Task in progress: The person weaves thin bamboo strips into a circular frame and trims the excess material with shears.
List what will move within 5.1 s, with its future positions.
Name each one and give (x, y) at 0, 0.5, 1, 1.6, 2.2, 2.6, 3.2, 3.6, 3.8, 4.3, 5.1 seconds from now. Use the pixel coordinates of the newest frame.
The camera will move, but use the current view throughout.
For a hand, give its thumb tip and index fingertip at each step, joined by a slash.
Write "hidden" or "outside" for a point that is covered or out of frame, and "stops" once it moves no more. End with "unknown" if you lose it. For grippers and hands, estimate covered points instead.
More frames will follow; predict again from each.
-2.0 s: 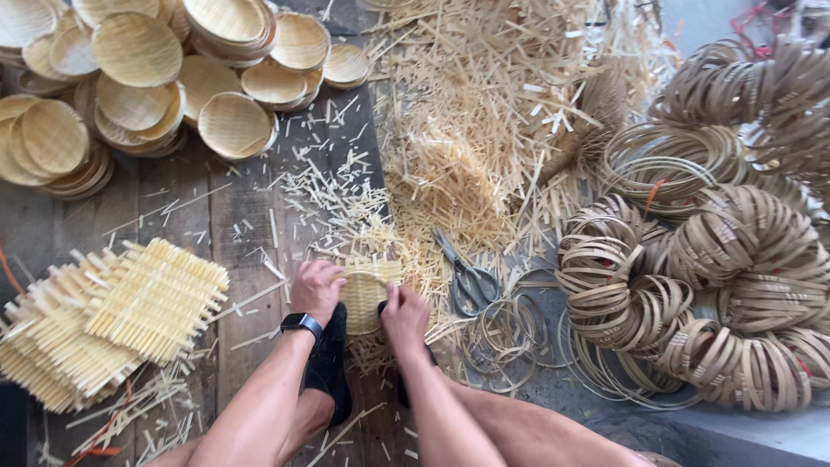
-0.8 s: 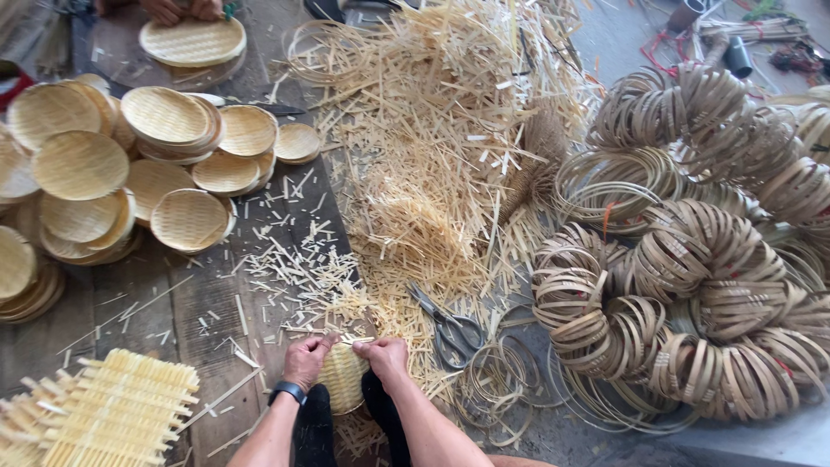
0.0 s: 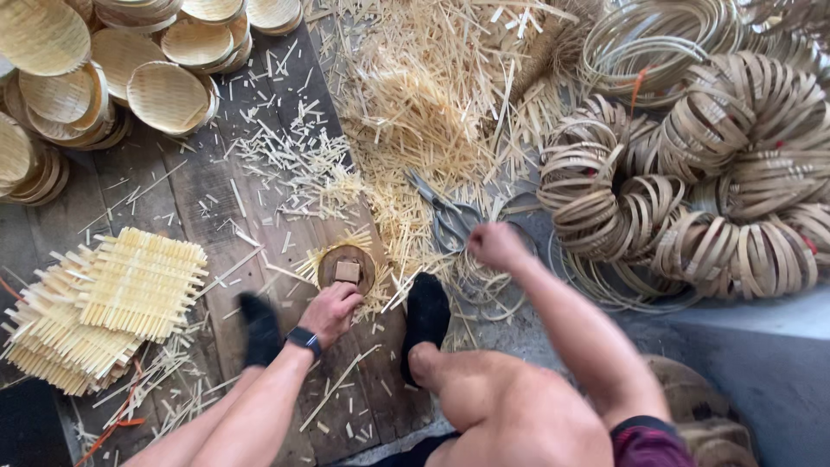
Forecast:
metal shears: (445, 214) (434, 212) (431, 249) (398, 231) (387, 231) (392, 230) (396, 233) (395, 234) (388, 235) (393, 239) (385, 239)
round wooden mold with block handle: (346, 270) (338, 247) (339, 243) (343, 245) (344, 247) (348, 248) (342, 251) (339, 258) stops
woven bamboo mat for a small dish: (345, 266) (335, 242) (337, 238) (341, 239) (342, 241) (346, 244) (342, 247) (338, 255) stops
left hand: (357, 302)/(362, 294) (346, 271)/(337, 237) (357, 250)/(331, 233) (358, 256)/(340, 232) (361, 255)/(331, 232) (356, 262)/(342, 237) (349, 268)/(347, 243) (348, 270)/(338, 240) (347, 273)/(345, 241) (351, 269)/(341, 236) (352, 274)/(358, 245)
right hand: (466, 242)/(470, 240) (452, 251)/(467, 229) (430, 275)/(448, 273) (424, 249)/(439, 240) (416, 246)/(427, 234) (418, 243)/(430, 232) (423, 246)/(440, 234) (422, 242)/(433, 233) (412, 252)/(425, 232) (417, 247)/(426, 236) (410, 249)/(423, 234)

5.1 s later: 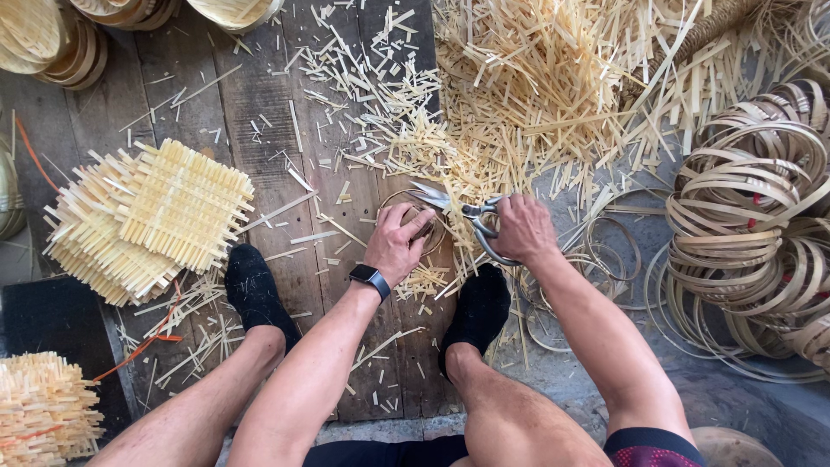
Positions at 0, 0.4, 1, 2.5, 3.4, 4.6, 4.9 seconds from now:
metal shears: (467, 213) (543, 188) (576, 174) (514, 186) stops
round wooden mold with block handle: (411, 223) (414, 223) (412, 220) (429, 227) (431, 245) (446, 235) (463, 243)
woven bamboo mat for a small dish: (411, 222) (415, 223) (412, 220) (429, 227) (426, 231) (385, 248) (218, 126)
left hand: (419, 240)/(434, 211) (424, 239)/(412, 199) (422, 237)/(408, 203) (410, 215)/(400, 208) (403, 249)/(404, 232) (367, 211)/(373, 226) (158, 138)/(175, 140)
right hand: (490, 223)/(510, 208) (532, 218)/(560, 223) (558, 183)/(583, 183) (457, 212)/(458, 216) (449, 235)/(451, 220) (453, 239)/(449, 232) (482, 235)/(472, 236)

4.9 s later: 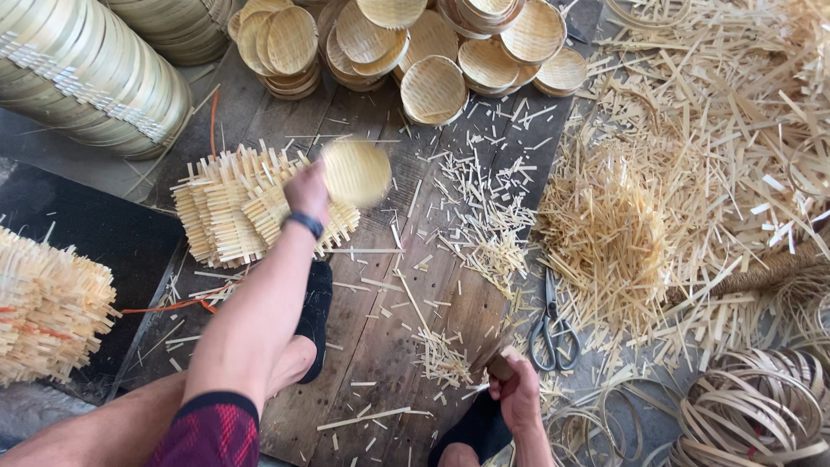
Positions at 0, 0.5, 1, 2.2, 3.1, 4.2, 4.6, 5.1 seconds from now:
round wooden mold with block handle: (494, 357) (463, 336) (457, 319) (451, 316) hidden hidden hidden hidden
woven bamboo mat for a small dish: (354, 173) (300, 67) stops
woven bamboo mat for a small dish: (311, 214) (311, 214) (300, 213) (300, 151) (452, 309) (464, 330) stops
thin bamboo hoop: hidden hidden hidden hidden hidden (582, 376) (501, 438) (469, 423)
left hand: (317, 160)/(325, 167) (456, 309)/(450, 327) (321, 252)/(311, 227) (305, 169)/(309, 171) (426, 300)/(421, 288) (560, 366)/(570, 353) (510, 296)/(493, 359) (474, 284)/(459, 344)
right hand: (514, 358)/(503, 355) (490, 345)/(475, 332) (474, 333)/(471, 334) (492, 331)/(478, 335) (482, 329)/(486, 325) (582, 392)/(600, 365) (507, 374)/(505, 365) (478, 366)/(485, 359)

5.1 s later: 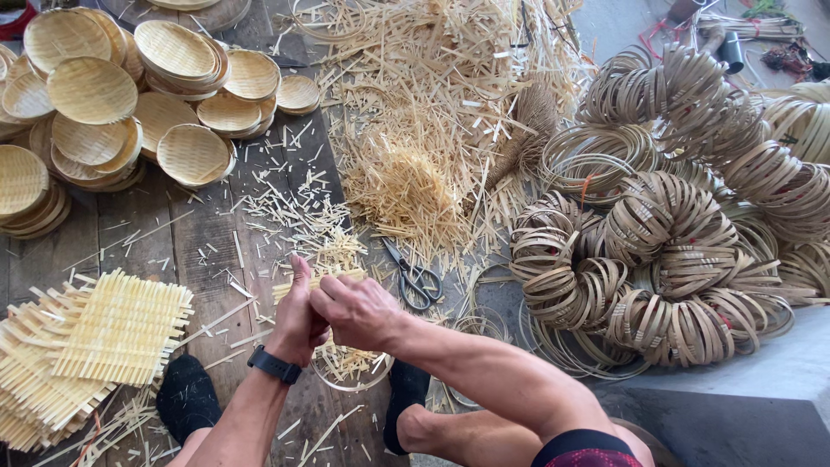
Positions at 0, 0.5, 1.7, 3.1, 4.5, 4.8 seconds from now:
thin bamboo hoop: (351, 353) (311, 295) (328, 303) (329, 310) stops
left hand: (290, 261)/(308, 309) (260, 266)/(270, 271) (300, 301)/(296, 296) (303, 311)/(298, 307) (333, 279)/(329, 288) (329, 279)/(328, 284)
right hand: (329, 311)/(329, 301) (324, 341)/(322, 331) (354, 288)/(358, 288) (355, 299)/(359, 292) (350, 285)/(356, 295) (358, 281)/(363, 292)

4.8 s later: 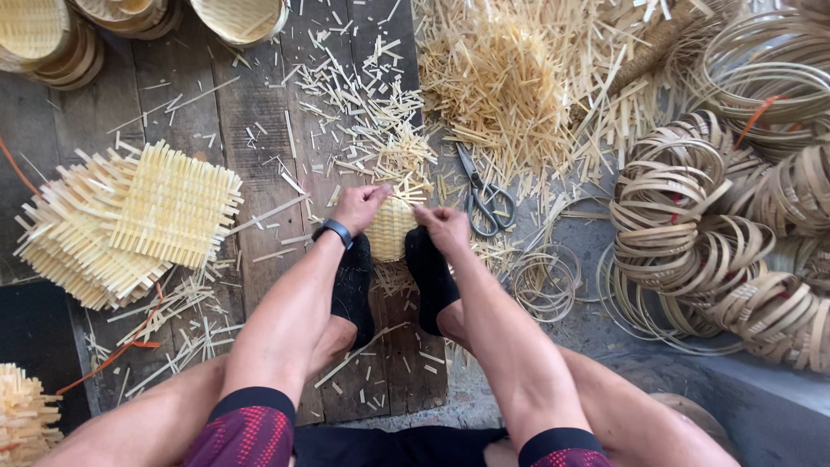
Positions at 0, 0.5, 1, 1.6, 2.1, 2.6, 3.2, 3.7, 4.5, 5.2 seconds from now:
metal shears: (484, 195) (484, 195) (475, 210) (444, 219) (450, 214) (453, 218) (451, 221) (444, 221) (455, 224) (456, 220)
round wooden mold with block handle: hidden (377, 232) (384, 210) (398, 220) (400, 221) (400, 225) (402, 229) stops
woven bamboo mat for a small dish: (392, 223) (379, 238) (383, 212) (395, 211) (397, 215) (399, 218) (402, 222) (398, 224) stops
left hand: (389, 190)/(387, 193) (372, 265)/(378, 261) (391, 233)/(384, 202) (407, 233)/(388, 201) (395, 238)/(392, 205) (403, 243)/(398, 210) (402, 242)/(402, 213) (415, 245)/(413, 215) (419, 246)/(417, 218) (399, 251)/(410, 218)
right hand: (423, 201)/(425, 214) (526, 219)/(536, 218) (477, 240)/(487, 225) (458, 236)/(477, 219) (473, 217)/(487, 214) (478, 220)/(487, 214) (470, 233)/(487, 216) (467, 233)/(480, 218) (481, 225)/(489, 216) (479, 221)/(490, 220)

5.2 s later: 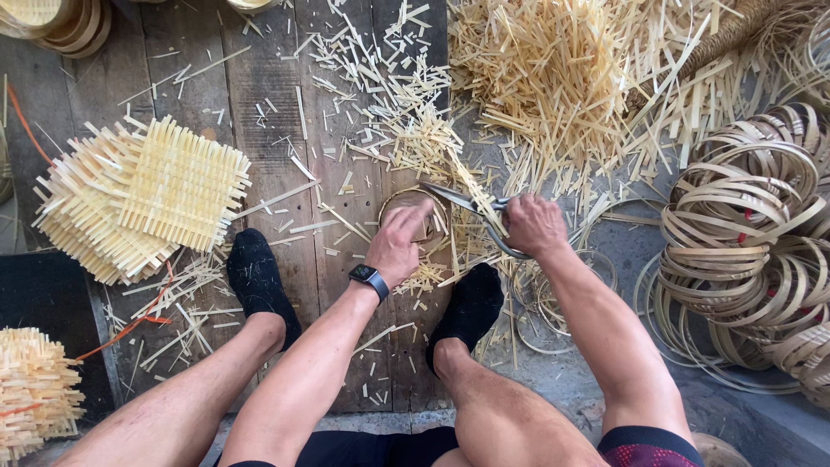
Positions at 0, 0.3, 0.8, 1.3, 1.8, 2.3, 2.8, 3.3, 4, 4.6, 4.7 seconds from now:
metal shears: (480, 211) (467, 211) (524, 190) (531, 185) stops
round wooden mold with block handle: (414, 221) (418, 225) (417, 227) (426, 231) (419, 228) (419, 238) (417, 252) (417, 252) (414, 248) (441, 232) (433, 241)
woven bamboo mat for a small dish: (414, 219) (418, 224) (417, 226) (426, 231) (419, 229) (419, 238) (412, 246) (416, 244) (406, 243) outside outside
left hand: (413, 241)/(427, 208) (405, 241)/(432, 218) (399, 234)/(405, 201) (405, 219)/(397, 212) (392, 220)/(387, 215) (398, 240)/(404, 241) (419, 214)/(416, 205) (408, 210)/(407, 207) (388, 217)/(397, 223) (58, 52)/(152, 63) (251, 96)/(261, 91)
right hand: (507, 213)/(520, 212) (509, 224)/(512, 204) (529, 213)/(551, 196) (450, 211)/(453, 214) (452, 231)/(452, 231) (448, 241)/(452, 243) (409, 268)/(427, 242) (408, 270)/(426, 239) (406, 258)/(424, 252) (453, 234)/(448, 240) (444, 237)/(439, 239)

